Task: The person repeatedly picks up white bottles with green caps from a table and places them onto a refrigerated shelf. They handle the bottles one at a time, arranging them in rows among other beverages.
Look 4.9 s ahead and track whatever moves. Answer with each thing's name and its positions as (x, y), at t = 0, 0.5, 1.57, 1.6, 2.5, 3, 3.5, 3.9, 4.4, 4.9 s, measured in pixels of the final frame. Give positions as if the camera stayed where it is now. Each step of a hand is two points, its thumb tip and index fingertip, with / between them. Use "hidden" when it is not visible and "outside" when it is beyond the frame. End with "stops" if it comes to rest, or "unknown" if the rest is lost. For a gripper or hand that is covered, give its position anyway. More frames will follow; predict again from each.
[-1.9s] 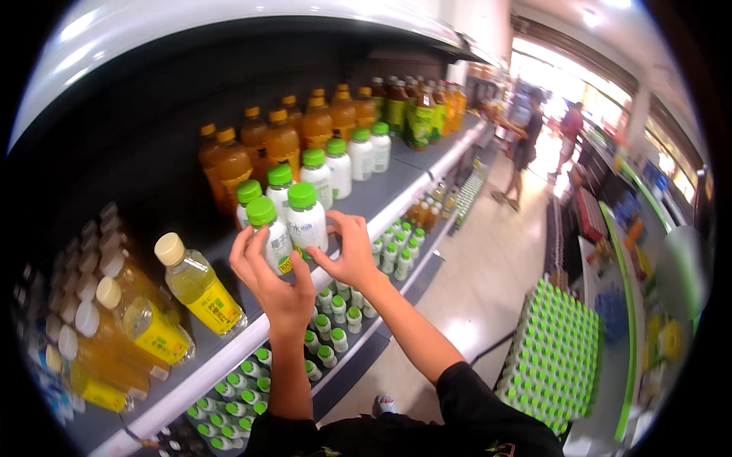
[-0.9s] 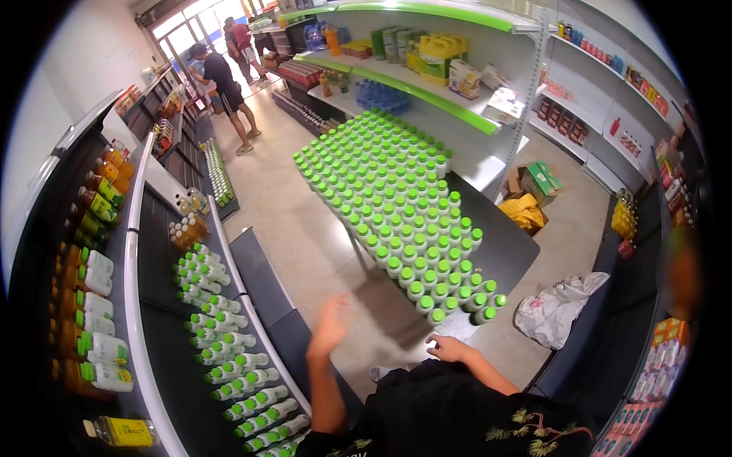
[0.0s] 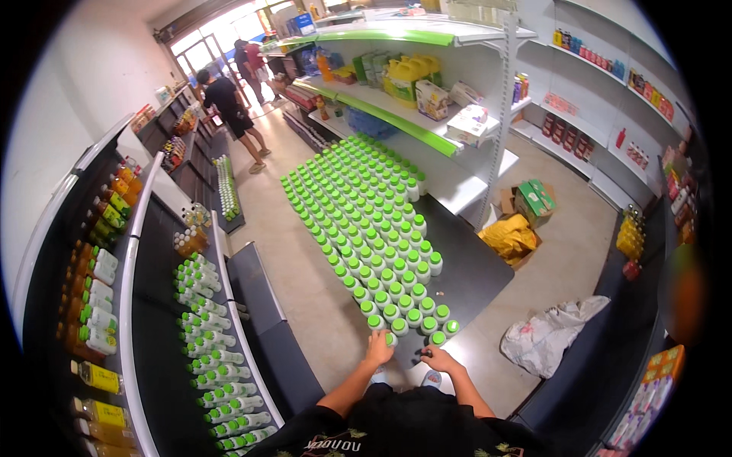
white bottle with green cap: (436, 340) (436, 340) (428, 347) (428, 347) (428, 360) (427, 370) (367, 356) (286, 368) (252, 374) (200, 330)
left hand: (392, 345)/(390, 330) (391, 345)/(389, 330) (422, 360)/(428, 335) (421, 359)/(427, 334) (425, 364)/(427, 347) (432, 372)/(428, 360) (375, 352)/(373, 342) (297, 362)/(295, 353) (258, 368)/(261, 364) (212, 334)/(199, 327)
right hand: (421, 358)/(423, 351) (428, 354)/(448, 345) (415, 356)/(437, 346) (415, 357)/(436, 347) (416, 367)/(429, 353) (420, 383)/(424, 373) (376, 363)/(378, 354) (300, 375)/(301, 365) (262, 378)/(268, 379) (218, 348)/(215, 331)

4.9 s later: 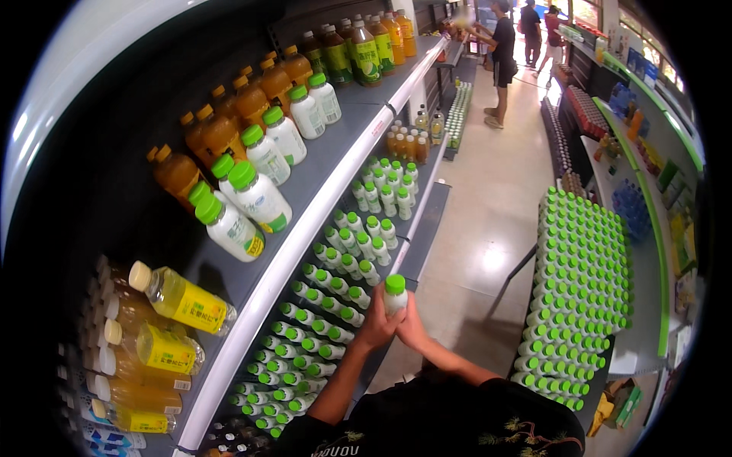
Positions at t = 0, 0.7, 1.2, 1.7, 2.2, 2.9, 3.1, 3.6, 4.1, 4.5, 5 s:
white bottle with green cap: (395, 298) (276, 177) (280, 160) (279, 161) (281, 164) (287, 159) stops
left hand: (402, 311)/(390, 285) (299, 235)/(282, 212) (281, 236)/(252, 217) (279, 243)/(253, 231) (266, 258)/(220, 243) (275, 280)/(279, 275) (258, 292)/(271, 288) outside unknown
right hand: (383, 316)/(396, 293) (280, 211)/(282, 161) (289, 201)/(289, 158) (287, 195)/(289, 158) (293, 190)/(299, 155) (477, 377)/(480, 372) (472, 406)/(477, 402) (475, 443)/(487, 437) outside outside outside

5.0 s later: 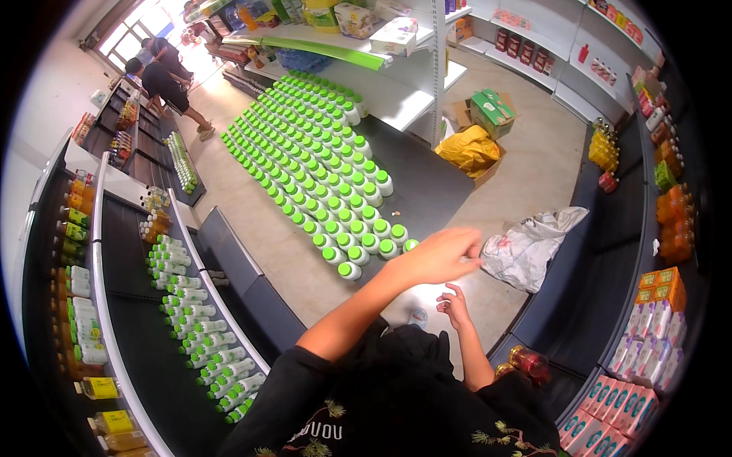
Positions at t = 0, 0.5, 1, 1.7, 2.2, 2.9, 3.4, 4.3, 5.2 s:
white bottle with stickered green cap: (411, 247) (418, 259) (417, 260) (409, 287) (411, 288) (408, 303) (343, 287) (240, 290) (101, 334)
left hand: (473, 266)/(465, 261) (424, 265)/(424, 248) (421, 266)/(421, 247) (430, 277)/(432, 267) (404, 269)/(417, 272) (404, 284)/(413, 292) (346, 269)/(356, 272) (244, 286)/(243, 276) (109, 330)/(89, 332)
right hand: (443, 295)/(447, 284) (413, 275)/(426, 257) (418, 272)/(426, 259) (415, 289)/(412, 290) (422, 276)/(401, 295) (420, 294)/(403, 303) (351, 286)/(343, 293) (247, 298)/(253, 292) (122, 350)/(111, 341)

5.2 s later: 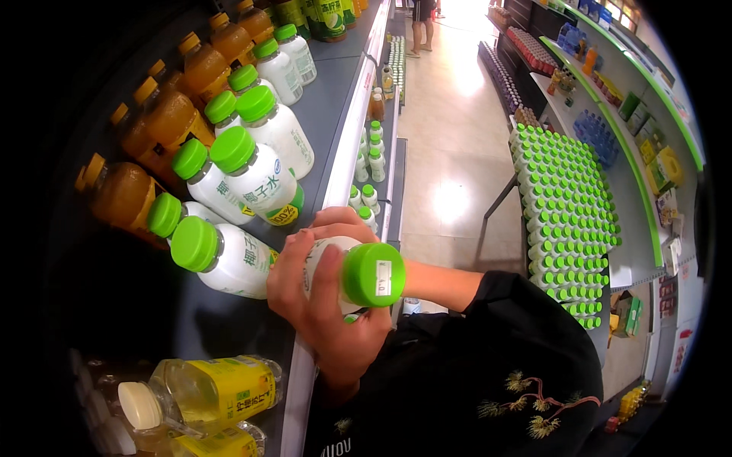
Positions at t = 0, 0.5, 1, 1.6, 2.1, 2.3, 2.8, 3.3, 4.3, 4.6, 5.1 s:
white bottle with stickered green cap: (349, 274) (317, 291) (291, 283) (299, 70) (296, 100) (296, 100) (296, 100) (296, 100) hidden hidden hidden
left hand: (368, 274)/(320, 244) (342, 290)/(272, 271) (325, 291)/(237, 278) (357, 129)/(322, 93) (344, 150)/(344, 142) (355, 145)/(354, 142) (503, 170)/(499, 170) (664, 358)/(671, 330) (578, 168)/(577, 170) (490, 190)/(492, 192) (528, 159)/(532, 157)
right hand: (314, 291)/(300, 257) (304, 319)/(288, 255) (309, 292)/(280, 232) (303, 101)/(313, 75) (387, 167)/(382, 138) (476, 265)/(473, 260) (507, 328)/(503, 325) (508, 315)/(504, 311) (555, 233)/(555, 229) (553, 242)/(553, 241) (540, 248)/(543, 249)

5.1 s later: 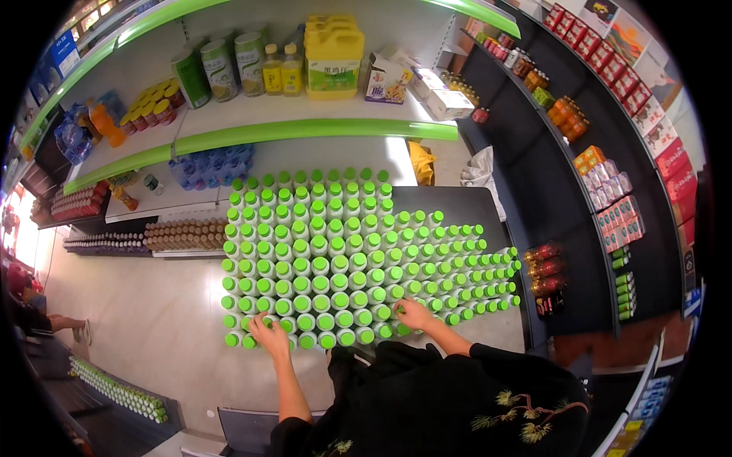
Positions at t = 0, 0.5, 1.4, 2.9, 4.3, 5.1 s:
left hand: (272, 325)/(266, 316) (289, 315)/(288, 303) (289, 311)/(286, 304) (288, 312)/(285, 304) (291, 309)/(289, 304) (296, 310)/(293, 305)
right hand: (398, 316)/(396, 309) (405, 325)/(404, 317) (407, 305)/(407, 292) (436, 282)/(441, 267) (437, 281)/(442, 267) (443, 283)/(446, 268)

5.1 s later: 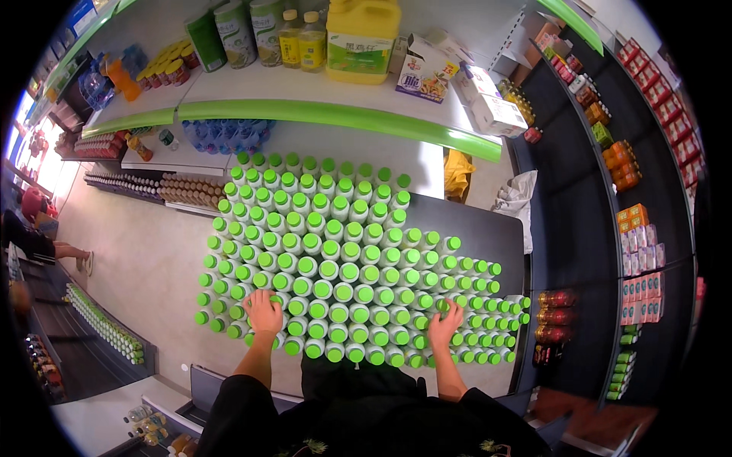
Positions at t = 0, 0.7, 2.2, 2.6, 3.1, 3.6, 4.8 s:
left hand: (274, 303)/(272, 297) (275, 303)/(274, 296) (269, 300)/(268, 293) (271, 300)/(270, 293) (274, 302)/(272, 296) (270, 300)/(269, 292) (450, 372)/(453, 362)
right hand: (439, 315)/(448, 300) (441, 316)/(449, 301) (436, 309)/(444, 299) (439, 309)/(445, 298) (440, 313)/(448, 303) (412, 327)/(418, 316) (488, 354)/(493, 346)

